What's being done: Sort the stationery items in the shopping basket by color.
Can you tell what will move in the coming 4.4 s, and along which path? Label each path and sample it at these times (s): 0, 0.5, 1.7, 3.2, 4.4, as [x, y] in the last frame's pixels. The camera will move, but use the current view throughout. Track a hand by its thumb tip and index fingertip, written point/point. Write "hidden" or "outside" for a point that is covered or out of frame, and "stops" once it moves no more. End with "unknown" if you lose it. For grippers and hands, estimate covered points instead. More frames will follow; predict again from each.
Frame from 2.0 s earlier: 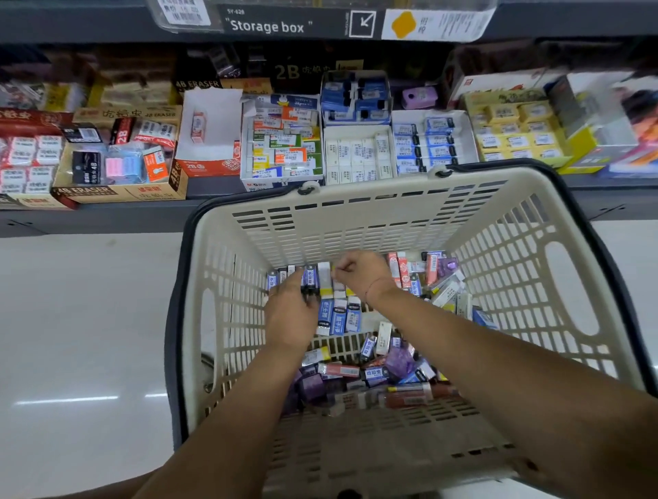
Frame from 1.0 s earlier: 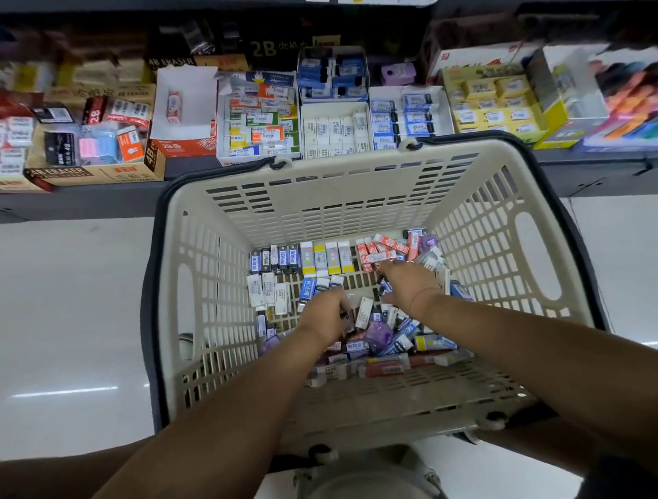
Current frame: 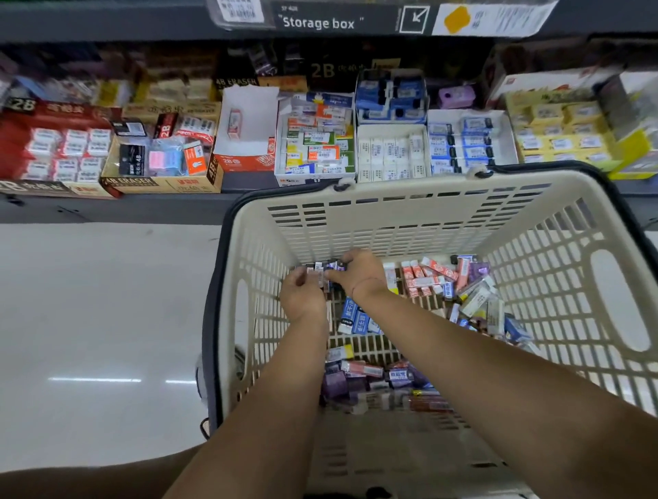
left hand: [310, 272]/[304, 266] [289, 267]/[323, 274] [305, 250]/[309, 253] [302, 274]/[306, 283] [367, 280]/[371, 283]
right hand: [325, 269]/[342, 265] [318, 271]/[331, 262] [341, 271]/[341, 267] [463, 283]/[459, 278] [371, 289]/[373, 284]

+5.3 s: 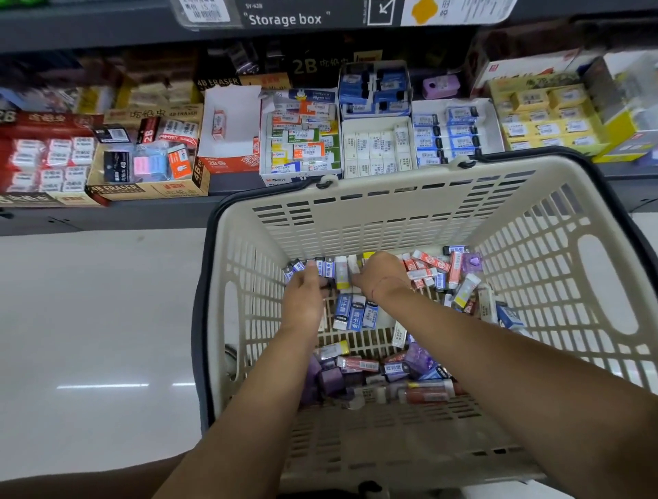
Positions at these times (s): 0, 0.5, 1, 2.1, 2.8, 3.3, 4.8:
purple pencil sharpener: [417, 358] [417, 358] [417, 358] [417, 358] [392, 322] hidden hidden
left hand: [309, 259]/[324, 271] [293, 272]/[307, 283] [422, 282]/[408, 265] [407, 334]/[403, 320] [284, 304]/[294, 286] [303, 320]/[311, 294] [295, 346]/[284, 315]
right hand: [355, 276]/[368, 282] [310, 315]/[323, 326] [436, 263]/[435, 251] [428, 337]/[429, 316] [421, 320]/[423, 318] [326, 300]/[328, 299] [303, 296]/[311, 298]

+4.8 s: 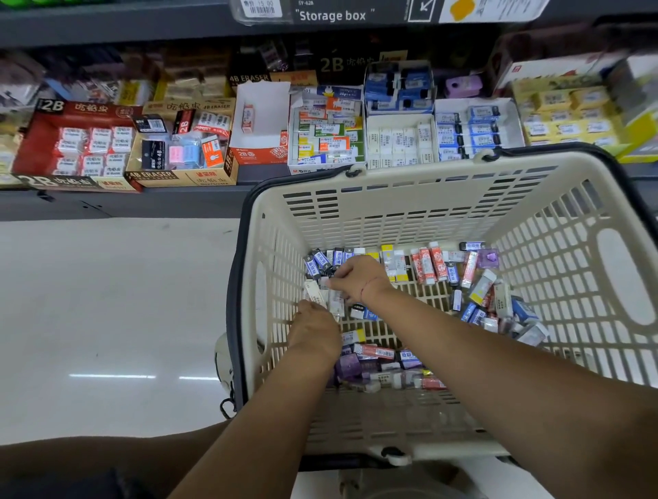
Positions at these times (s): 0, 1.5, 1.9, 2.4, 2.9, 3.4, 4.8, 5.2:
red and white eraser: hidden [412, 346] [412, 346] [412, 346] [412, 346] [412, 346] [420, 353] [400, 294]
blue eraser with white tip: hidden [438, 321] [391, 293] [386, 309] [386, 309] [386, 309] [386, 309] hidden
blue eraser with barcode: hidden hidden hidden hidden hidden hidden [461, 338] [461, 273]
left hand: [316, 330]/[304, 301] [417, 362]/[413, 342] [394, 315]/[387, 312] [361, 297]/[354, 289] [332, 265]/[330, 269] [326, 260]/[333, 259] [424, 365]/[417, 356] [406, 304]/[401, 302]
right hand: [324, 283]/[331, 285] [444, 322]/[443, 312] [396, 286]/[399, 279] [384, 283]/[386, 278] [334, 255]/[335, 254] [336, 260]/[337, 258] [465, 355]/[452, 324] [443, 280]/[444, 280]

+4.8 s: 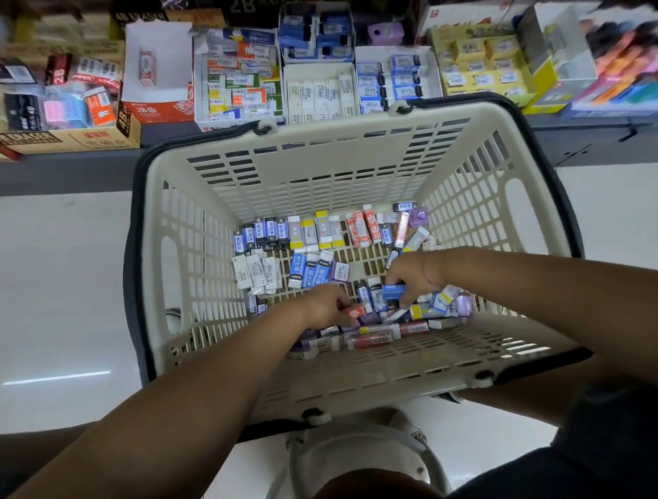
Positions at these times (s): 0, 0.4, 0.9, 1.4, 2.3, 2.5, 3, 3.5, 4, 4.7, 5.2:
red and white eraser: [356, 311] [334, 255] [233, 250] [240, 247] [259, 253] [254, 250] [275, 259] [264, 253] [257, 280] [282, 267] [284, 266]
blue eraser with barcode: [394, 292] [388, 229] [291, 221] [293, 223] [321, 274] [322, 270] [321, 279] [322, 275] stops
navy and black eraser: hidden [342, 270] [256, 257] [259, 254] [275, 261] [270, 258] [291, 268] [281, 262] [273, 289] [297, 277] [297, 283]
left hand: [358, 321]/[353, 314] [337, 264]/[334, 263] [252, 258]/[250, 260] [256, 253]/[258, 257] [272, 259]/[276, 265] [269, 258]/[267, 259] [291, 267]/[279, 267] [277, 262]/[274, 263] [270, 290]/[270, 289] [299, 276]/[290, 276] [296, 279]/[283, 275]
right hand: [396, 307]/[387, 281] [370, 237]/[374, 238] [275, 233]/[291, 223] [292, 226]/[296, 229] [315, 254]/[317, 259] [343, 252]/[348, 250] [309, 269]/[301, 250] [308, 275]/[295, 268] [345, 269]/[347, 258] [334, 289]/[337, 260] [348, 283]/[352, 273]

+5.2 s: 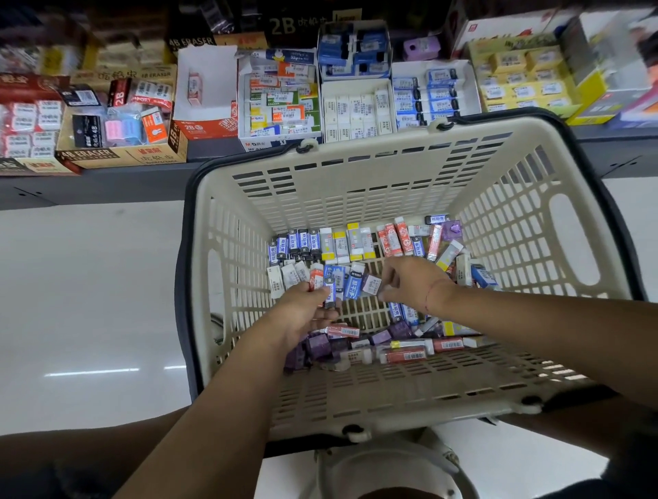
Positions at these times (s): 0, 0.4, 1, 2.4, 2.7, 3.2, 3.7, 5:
red and white eraser: [317, 276] [320, 285] [324, 270] [298, 270] [315, 275] [366, 223] [373, 230] [384, 236]
navy and black eraser: [329, 293] [331, 304] [338, 286] [310, 287] [324, 295] [382, 236] [387, 242] hidden
red and white eraser: [340, 331] [340, 331] [340, 331] [334, 327] [366, 289] [417, 227] [407, 233] [410, 232]
purple pencil sharpener: [380, 337] [385, 330] [392, 319] [336, 338] [336, 338] hidden hidden hidden
navy and black eraser: [418, 247] [418, 247] [418, 247] [418, 247] [418, 247] [418, 247] hidden [433, 224]
left hand: [329, 289]/[315, 284] [329, 299]/[330, 300] [337, 285]/[334, 283] [308, 283]/[307, 283] [324, 290]/[318, 291] [380, 235]/[375, 238] [384, 241]/[378, 236] [382, 247]/[390, 250]
right hand: [380, 295]/[384, 285] [377, 338]/[370, 328] [388, 314]/[379, 307] [347, 334]/[341, 324] [352, 335]/[336, 320] [432, 246]/[429, 234] [416, 241]/[413, 234] [424, 230]/[425, 234]

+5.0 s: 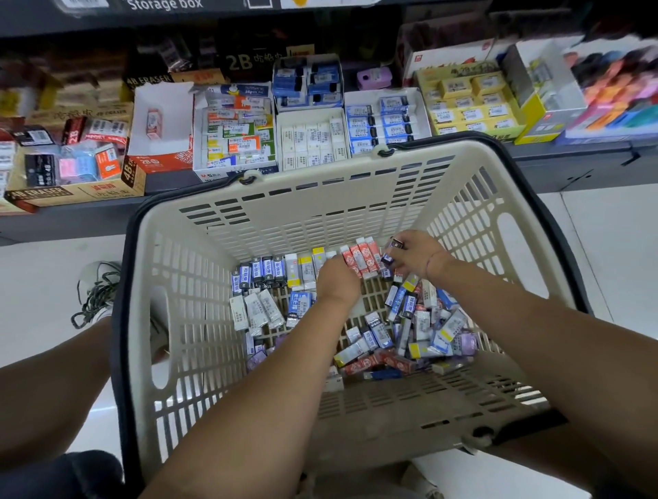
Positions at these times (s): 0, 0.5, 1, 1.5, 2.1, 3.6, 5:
navy and black eraser: [396, 245] [282, 266] [276, 270] stops
gray and yellow eraser: [351, 353] [351, 353] [351, 353] [351, 353] [351, 353] [351, 353] [331, 265]
left hand: [346, 271]/[355, 274] [262, 303]/[251, 277] [273, 301]/[278, 291] [283, 350]/[284, 348] [271, 334]/[275, 342] [299, 325]/[286, 328] [305, 329]/[293, 328]
right hand: [388, 251]/[389, 255] [286, 263]/[287, 257] [288, 280]/[286, 277] [341, 349]/[323, 331] [294, 355]/[281, 334] [339, 345]/[336, 340] [347, 273]/[343, 272]

